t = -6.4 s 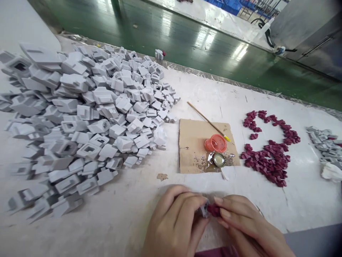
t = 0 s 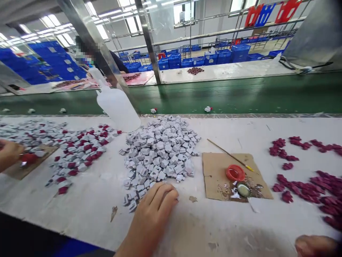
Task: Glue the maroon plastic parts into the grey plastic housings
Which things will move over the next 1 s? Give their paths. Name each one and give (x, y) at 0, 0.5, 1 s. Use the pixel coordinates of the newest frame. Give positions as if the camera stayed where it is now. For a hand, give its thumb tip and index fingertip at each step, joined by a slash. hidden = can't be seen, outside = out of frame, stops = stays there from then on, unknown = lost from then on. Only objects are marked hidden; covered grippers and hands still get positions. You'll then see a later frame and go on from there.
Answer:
maroon plastic part: hidden (267, 200) (242, 189)

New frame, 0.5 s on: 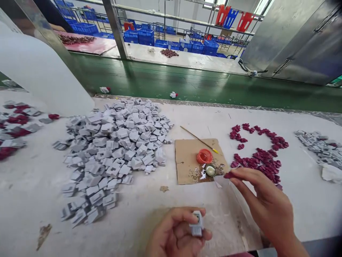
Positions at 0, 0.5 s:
maroon plastic part: (228, 176) (209, 170)
right hand: (233, 178)/(230, 174) (217, 172)/(212, 170)

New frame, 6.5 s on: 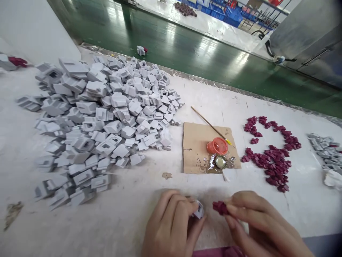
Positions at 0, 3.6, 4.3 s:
grey plastic housing: (198, 210) (172, 56) (172, 56)
maroon plastic part: (220, 208) (177, 58) (177, 58)
maroon plastic part: hidden (227, 163) (212, 217)
left hand: (198, 210)/(199, 212) (202, 215)/(208, 206) (194, 211)/(202, 207)
right hand: (229, 213)/(224, 208) (237, 169)/(230, 163) (223, 221)/(219, 220)

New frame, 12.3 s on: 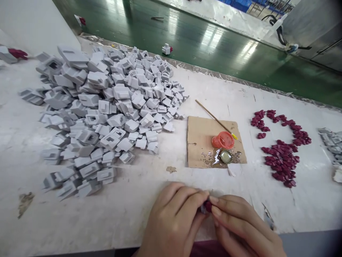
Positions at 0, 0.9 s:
maroon plastic part: (208, 206) (214, 213)
left hand: (200, 206)/(210, 196) (205, 208)/(210, 204)
right hand: (221, 217)/(210, 214) (220, 229)/(218, 226)

